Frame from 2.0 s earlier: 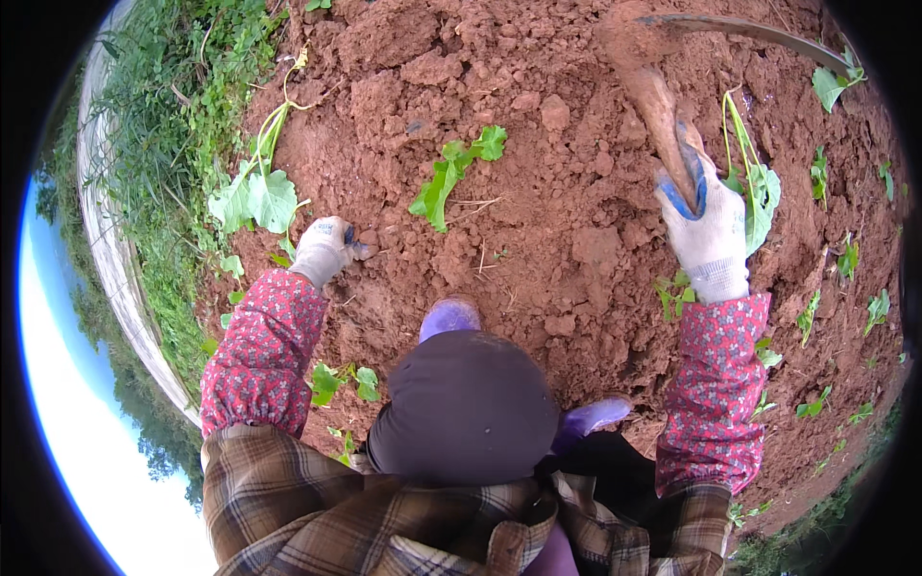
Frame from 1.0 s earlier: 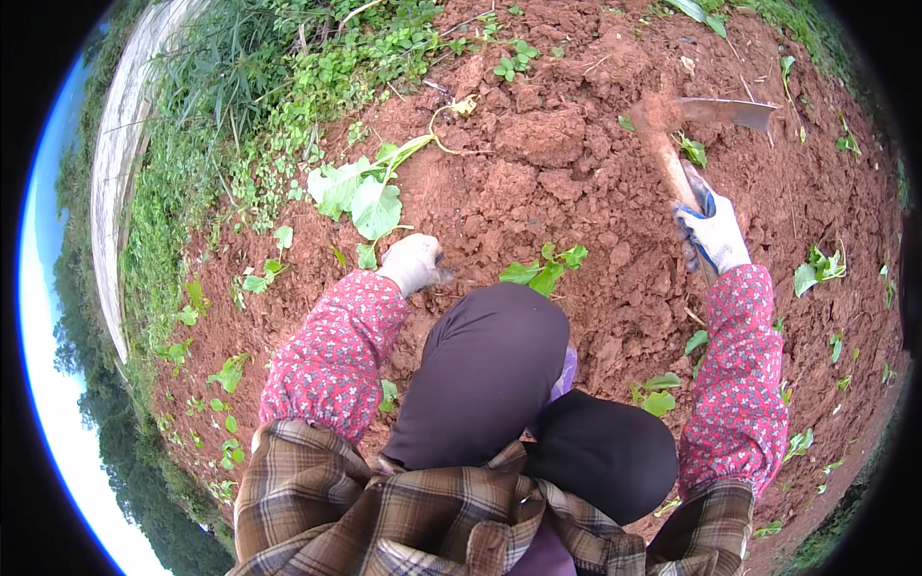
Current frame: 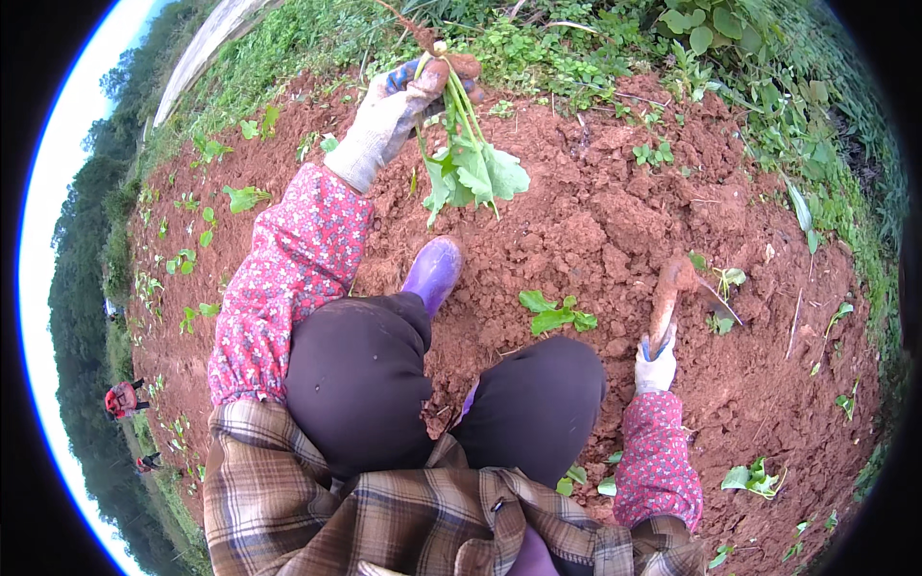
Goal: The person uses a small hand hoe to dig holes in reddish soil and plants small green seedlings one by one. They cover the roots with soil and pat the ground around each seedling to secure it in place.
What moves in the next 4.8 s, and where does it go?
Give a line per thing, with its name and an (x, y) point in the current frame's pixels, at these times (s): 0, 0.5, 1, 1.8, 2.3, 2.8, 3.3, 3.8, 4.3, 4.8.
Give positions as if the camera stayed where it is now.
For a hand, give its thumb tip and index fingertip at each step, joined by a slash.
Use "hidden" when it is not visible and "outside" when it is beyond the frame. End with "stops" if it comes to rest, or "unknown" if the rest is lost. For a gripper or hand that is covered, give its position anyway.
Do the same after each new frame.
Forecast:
small hand hoe with wooden handle: (667, 295) (653, 331) (653, 331) (672, 299) (701, 279) (612, 200) (626, 219) (689, 216) (752, 197) (681, 157)
large broad-leaved seedling: (464, 141) (535, 215) (605, 115) (431, 111) (402, 130) (426, 136) (367, 147) (372, 147) (386, 137) (431, 105)
left hand: (435, 72)/(460, 65) (595, 177)/(604, 189) (612, 234)/(626, 228) (483, 145)/(493, 134) (443, 154)/(458, 146) (462, 167)/(458, 170) (421, 167)/(421, 163) (428, 162)/(431, 155) (440, 152)/(447, 148) (485, 129)/(488, 126)
right hand: (642, 340)/(677, 320) (601, 208)/(613, 156) (655, 159)/(652, 159) (654, 358)/(685, 333) (675, 301)/(675, 301) (577, 237)/(580, 241) (596, 257)/(604, 259) (653, 261)/(658, 258) (731, 215)/(733, 216) (647, 189)/(649, 192)

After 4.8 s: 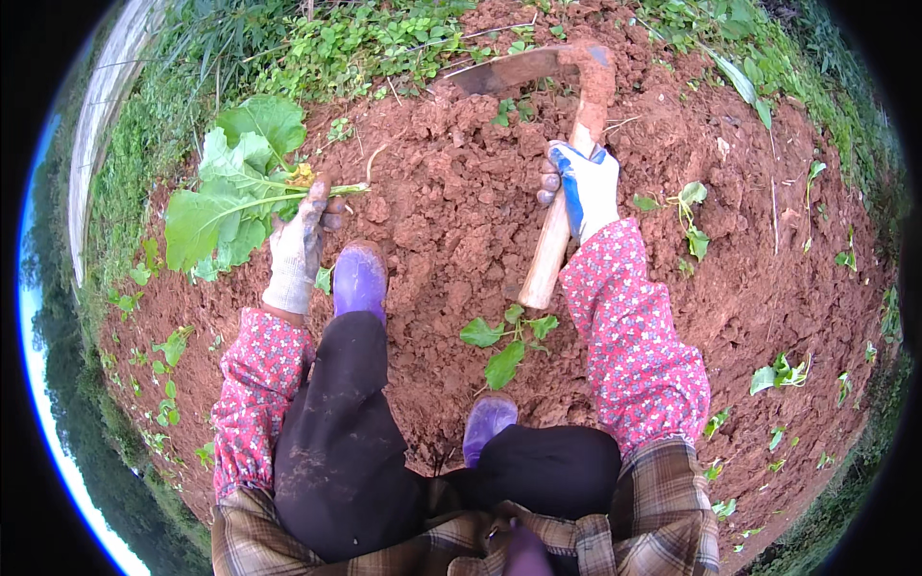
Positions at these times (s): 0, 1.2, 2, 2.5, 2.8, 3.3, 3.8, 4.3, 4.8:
small hand hoe with wooden handle: (591, 118) (601, 141) (797, 208) (513, 104) (522, 178) (533, 171) (581, 167) (796, 140) (660, 80)
large broad-leaved seedling: (252, 190) (271, 89) (312, 104) (348, 85) (425, 50) (436, 112) (414, 127) (406, 155) (410, 166)
left hand: (318, 188)/(324, 172) (334, 83)/(347, 73) (358, 124)/(360, 114) (389, 118)/(395, 113) (440, 116)/(447, 97) (449, 157)/(453, 132) (450, 150)/(445, 131) (435, 124)/(447, 124) (444, 143)/(452, 137)
right hand: (552, 149)/(556, 151) (538, 198)/(543, 200) (652, 139)/(663, 122) (482, 175)/(501, 185) (481, 238)/(499, 237) (488, 228)/(499, 230) (536, 240)/(546, 241) (749, 205)/(754, 182) (614, 183)/(645, 167)

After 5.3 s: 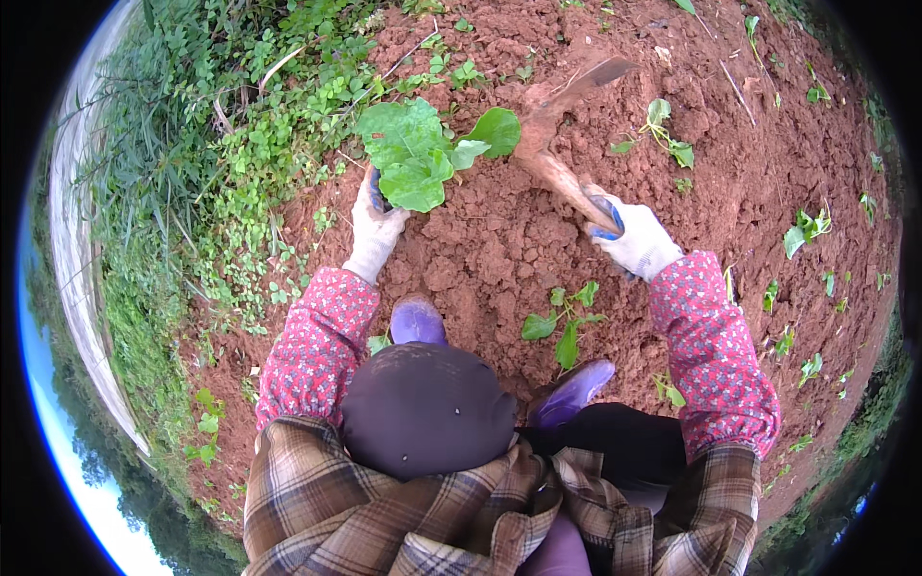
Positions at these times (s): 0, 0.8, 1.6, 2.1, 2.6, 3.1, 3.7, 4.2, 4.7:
small hand hoe with wooden handle: (550, 168) (561, 225) (542, 226) (539, 232) (537, 245) (561, 266) (622, 252) stops
large broad-leaved seedling: (421, 153) (590, 116) stops
small thin-stemmed seedling: (660, 132) (660, 132) (660, 132) (660, 132) (660, 132) (672, 130) (707, 166) (716, 182) (685, 161)
left hand: (408, 202)/(382, 168) (626, 249)/(638, 227) (589, 48)/(587, 1) (545, 407)/(518, 370) (643, 131)/(658, 120) (634, 113)/(668, 105) (673, 149)/(676, 152) (682, 215)/(680, 201) (686, 174)/(691, 190)
right hand: (587, 231)/(588, 190) (589, 295)/(605, 263) (584, 302)/(594, 271) (585, 305)/(592, 270) (583, 313)/(595, 280) (612, 328)/(621, 297) (686, 160)/(675, 165) (705, 213)/(717, 199) (693, 234)/(700, 211)

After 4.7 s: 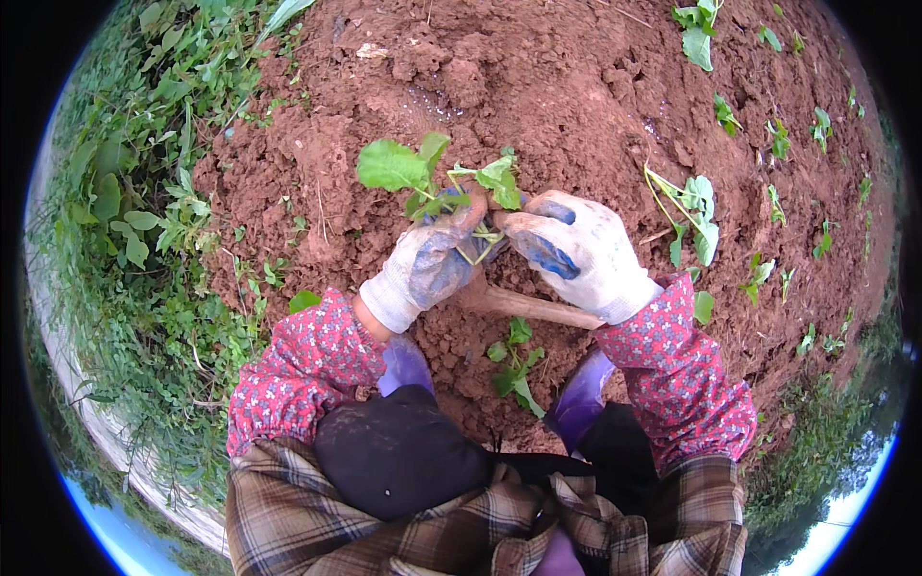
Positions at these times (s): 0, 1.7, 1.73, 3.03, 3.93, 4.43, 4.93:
small hand hoe with wooden handle: (501, 301) (501, 301) (501, 301) outside (468, 78) outside (439, 95)
small thin-stemmed seedling: (447, 190) (324, 132) (281, 122) (244, 163) (256, 158) (250, 142) (279, 59)
left hand: (463, 199)/(494, 193) (330, 158)/(349, 109) (299, 159)/(305, 101) (265, 164)/(257, 131) (278, 154)/(275, 140) (282, 143)/(273, 133) (313, 70)/(307, 66)
right hand: (528, 251)/(511, 223) (562, 265)/(568, 221) (558, 288)/(563, 243) (603, 85)/(642, 28) (457, 132)/(472, 135) (452, 74)/(472, 65) (415, 143)/(433, 144)

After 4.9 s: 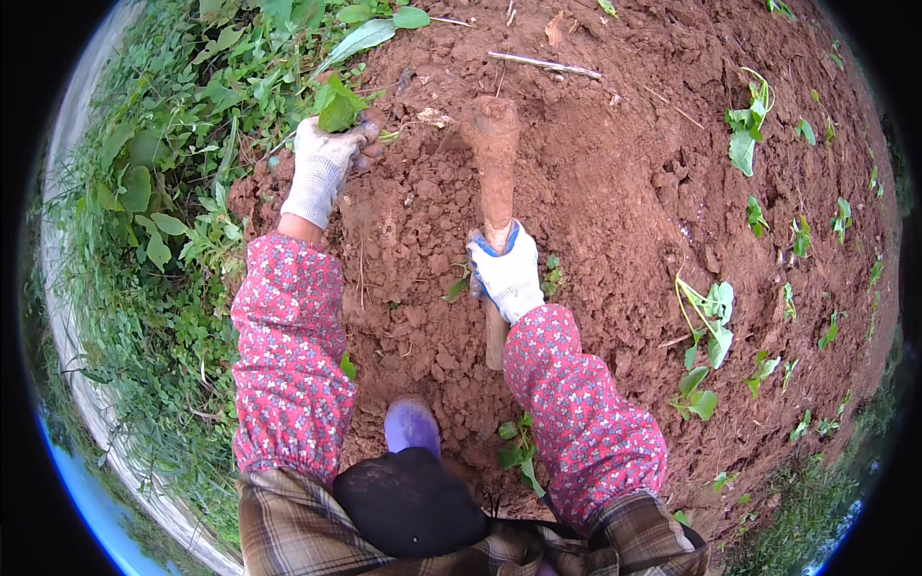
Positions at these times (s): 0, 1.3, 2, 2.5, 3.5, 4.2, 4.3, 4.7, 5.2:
small hand hoe with wooden handle: (496, 180) (552, 199) (485, 177) (502, 289) (507, 397) (713, 333) (713, 288) hidden (728, 198)
small thin-stemmed seedling: (343, 109) (413, 119) (403, 117) (432, 117) stops
long-stemmed seedling with pale leaves: (709, 318) (709, 318) (709, 318) (709, 318) (709, 308) (472, 66) (511, 60) (519, 68) (547, 105)
left hand: (374, 125)/(367, 118) (423, 145)/(418, 136) (418, 134)/(414, 134) (313, 141)/(312, 129) (688, 279)/(687, 262) (470, 93)/(477, 96) (502, 112)/(503, 111) (530, 144)/(524, 128) (571, 167)/(558, 143)
right hand: (466, 225)/(482, 228) (514, 240)/(518, 245) (483, 242)/(503, 215) (533, 353)/(538, 306) (567, 429)/(561, 402) (690, 367)/(672, 357) (696, 316)/(679, 309) unknown

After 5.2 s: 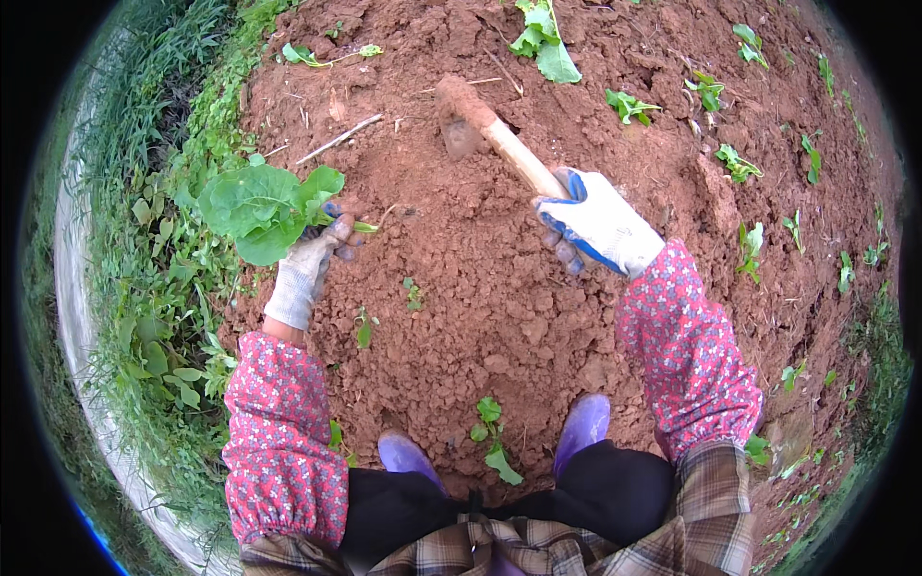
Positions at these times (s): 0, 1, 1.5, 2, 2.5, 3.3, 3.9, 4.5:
small hand hoe with wooden handle: (497, 134) (548, 176) (574, 190) (605, 129) (560, 127) (610, 224) (612, 186) (610, 184)
long-stemmed seedling with pale leaves: (277, 212) (473, 119) (451, 121) (416, 134) (421, 130) (488, 135) stops
left hand: (350, 218)/(346, 203) (459, 165)/(448, 160) (456, 165)/(443, 159) (452, 160)/(441, 157) (451, 156)/(443, 154) (523, 225)/(518, 197) (364, 278)/(367, 249) (370, 71)/(397, 46)
right hand: (545, 220)/(554, 217) (536, 234)/(546, 237) (564, 250)/(572, 253) (586, 194)/(602, 154) (555, 224)/(569, 201) (626, 326)/(639, 282) (641, 251)/(641, 223) (637, 244)/(625, 217)

